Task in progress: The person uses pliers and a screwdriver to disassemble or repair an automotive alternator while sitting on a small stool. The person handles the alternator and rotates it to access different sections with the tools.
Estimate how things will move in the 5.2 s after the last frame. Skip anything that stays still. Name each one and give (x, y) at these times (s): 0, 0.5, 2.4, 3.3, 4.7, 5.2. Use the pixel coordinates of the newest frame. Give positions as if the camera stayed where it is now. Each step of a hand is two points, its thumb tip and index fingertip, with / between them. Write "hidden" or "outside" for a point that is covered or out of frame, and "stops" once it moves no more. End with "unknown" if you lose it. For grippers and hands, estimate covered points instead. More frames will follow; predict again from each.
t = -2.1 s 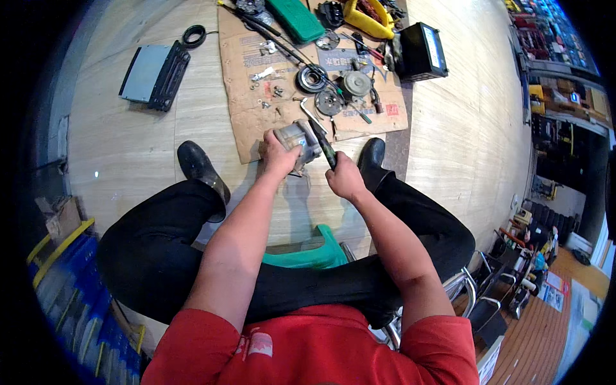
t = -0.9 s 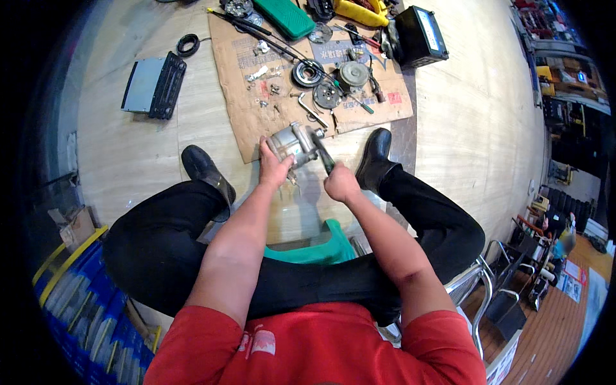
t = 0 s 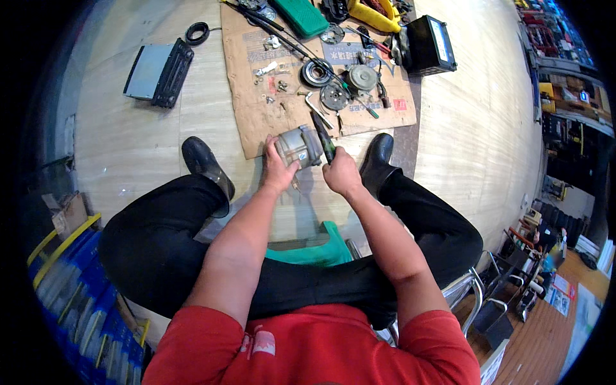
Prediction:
silver metal alternator body: (297, 148) (300, 150) (292, 140) (281, 121) (265, 118) (275, 118)
green-handled pliers: (323, 138) (323, 143) (337, 132) (333, 148) (366, 124) (356, 128)
small green-handled screwdriver: (368, 109) (368, 109) (368, 109) (368, 109) (368, 109) (348, 115)
left hand: (295, 163)/(274, 138) (297, 167)/(278, 141) (286, 142)/(267, 124) (263, 85)/(253, 83) (272, 128)/(247, 101) (283, 134)/(254, 98)
right hand: (327, 165)/(337, 156) (327, 166)/(336, 161) (333, 158)/(343, 154) (327, 169)/(338, 165) (343, 138)/(363, 138) (368, 106)/(369, 106)

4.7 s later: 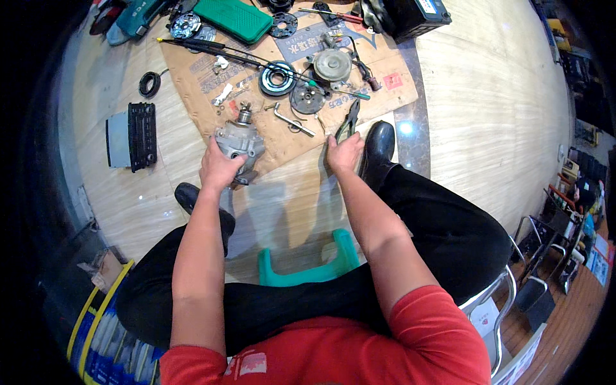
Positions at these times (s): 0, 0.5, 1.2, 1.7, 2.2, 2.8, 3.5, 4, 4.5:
silver metal alternator body: (240, 144) (250, 141) (253, 140) (259, 143) (260, 142) (259, 142) (259, 140) stops
small green-handled screwdriver: (353, 93) (328, 112) (282, 149) (258, 143) (256, 142) (254, 141) (253, 136) hidden hidden
left hand: (246, 157)/(215, 135) (259, 159)/(219, 130) (267, 161)/(228, 130) (269, 163)/(234, 129) (269, 163)/(235, 129) (268, 162)/(235, 129) (269, 159)/(235, 127) (268, 152)/(230, 122) (258, 151)/(228, 121)
right hand: (335, 137)/(359, 131) (357, 91)/(360, 90) (289, 155)/(291, 150) (266, 147)/(265, 141) (264, 146)/(263, 139) (264, 145)/(263, 139) (263, 139)/(263, 136) (254, 129)/(256, 128) (254, 132)/(255, 128)

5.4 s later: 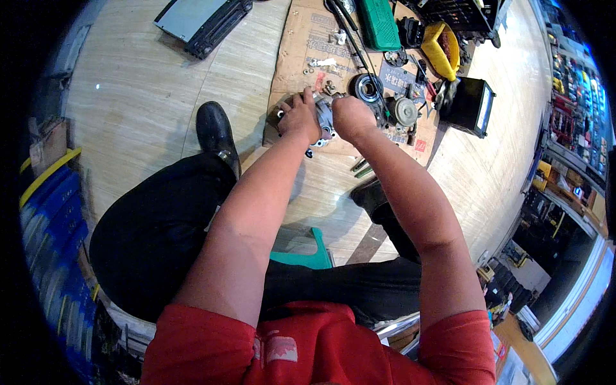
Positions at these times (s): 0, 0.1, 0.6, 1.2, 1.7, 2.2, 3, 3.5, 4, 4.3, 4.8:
silver metal alternator body: (319, 117) (319, 117) (315, 115) (296, 111) (295, 107) (299, 124) (320, 114) (310, 118) (308, 117) (297, 106) (294, 99)
small green-handled screwdriver: hidden hidden (356, 130) (334, 126) (318, 123) (326, 131) (319, 127) (332, 127) (320, 140) (318, 132) (320, 126)
left hand: (325, 135)/(305, 89) (326, 135)/(306, 88) (319, 132)/(298, 85) (297, 122)/(285, 74) (302, 123)/(282, 85) (300, 120)/(294, 106) (319, 128)/(320, 79) (301, 134)/(310, 85) (303, 129)/(310, 82) (295, 113)/(301, 64) (290, 114)/(282, 60)
right hand: (340, 117)/(339, 114) (341, 117)/(339, 114) (355, 135)/(355, 138) (318, 123)/(313, 122) (316, 124)/(311, 122) (323, 129)/(317, 128) (315, 130)/(313, 127) (333, 135)/(328, 130) (322, 151)/(320, 138) (319, 142)/(318, 132) (320, 133)/(317, 125)

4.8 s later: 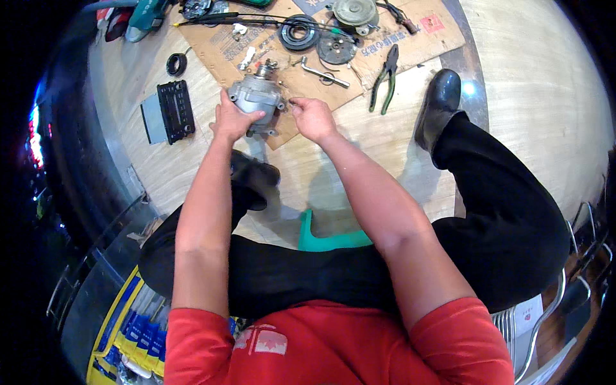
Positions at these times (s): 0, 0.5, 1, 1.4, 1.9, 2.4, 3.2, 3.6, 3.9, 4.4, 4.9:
small green-handled screwdriver: (292, 103) (286, 104) (282, 103) (280, 103) (282, 101) (284, 104) (278, 104) (278, 102) (278, 101) (285, 101) (285, 102)
left hand: (262, 116)/(221, 91) (265, 118)/(236, 99) stops

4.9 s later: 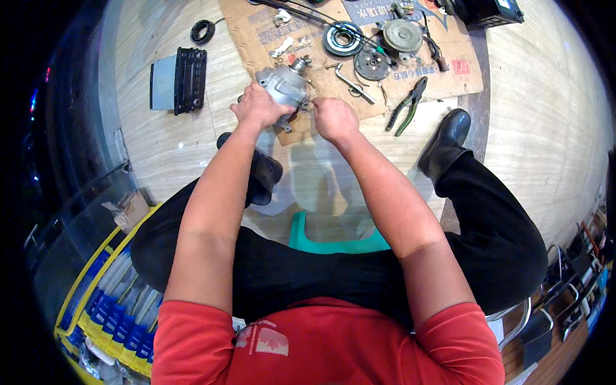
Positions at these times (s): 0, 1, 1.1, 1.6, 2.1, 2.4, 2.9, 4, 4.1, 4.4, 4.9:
silver metal alternator body: (284, 90) (286, 90) (284, 90) (286, 90) (286, 89) (286, 89) (285, 89) (263, 87) (266, 87) stops
small green-handled screwdriver: (312, 102) (313, 99) (309, 101) (312, 99) (311, 100) (312, 103) (312, 100) (290, 97) (291, 96) (285, 96) (313, 89)
left hand: (291, 111)/(258, 87) (293, 111)/(258, 87) (292, 111)/(258, 87) (292, 110)/(258, 87) (293, 110)/(259, 86) (292, 110)/(259, 87) (290, 109)/(258, 86) (275, 106)/(246, 79) (275, 106)/(245, 80) (278, 105)/(246, 79) (280, 106)/(247, 80)
right hand: (317, 108)/(317, 108) (318, 110)/(317, 108) (316, 111)/(315, 109) (316, 108)/(315, 108) (316, 107)/(313, 104) (316, 109)/(313, 108) (315, 104)/(313, 103) (292, 102)/(291, 95) (291, 103)/(290, 96) (288, 104)/(286, 96) (307, 94)/(311, 92)

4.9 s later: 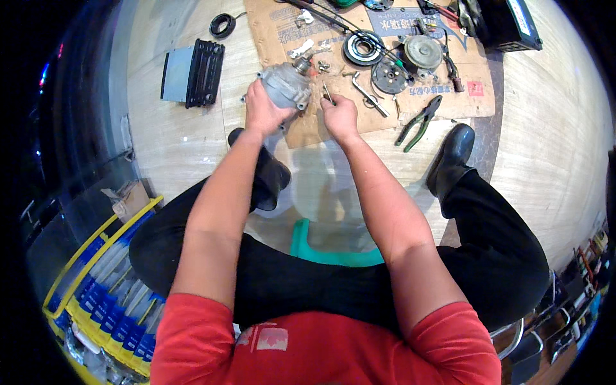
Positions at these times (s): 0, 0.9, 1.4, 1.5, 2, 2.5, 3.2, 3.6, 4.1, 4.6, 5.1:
silver metal alternator body: (285, 89) (300, 92) (313, 106) (312, 105) (307, 111) (304, 102) (310, 100) (299, 93) (294, 92) stops
small green-handled screwdriver: (328, 95) (335, 94) (344, 100) (342, 98) (340, 93) (338, 87) (342, 105) (338, 106) (322, 107) stops
left hand: (293, 109)/(263, 79) (311, 116)/(280, 90) (315, 122)/(290, 101) (314, 112)/(287, 93) (293, 105)/(263, 96) (306, 115)/(271, 77) (318, 111)/(289, 81) (299, 96)/(277, 82) (299, 111)/(272, 79) stops
right hand: (322, 100)/(325, 98) (324, 98)/(328, 94) (327, 108)/(335, 97) (325, 109)/(334, 98) (325, 102)/(333, 97) (332, 98)/(330, 88) (341, 113)/(341, 104) (338, 113)/(337, 102) (322, 115)/(321, 106) (326, 117)/(322, 108) (321, 115)/(319, 107)

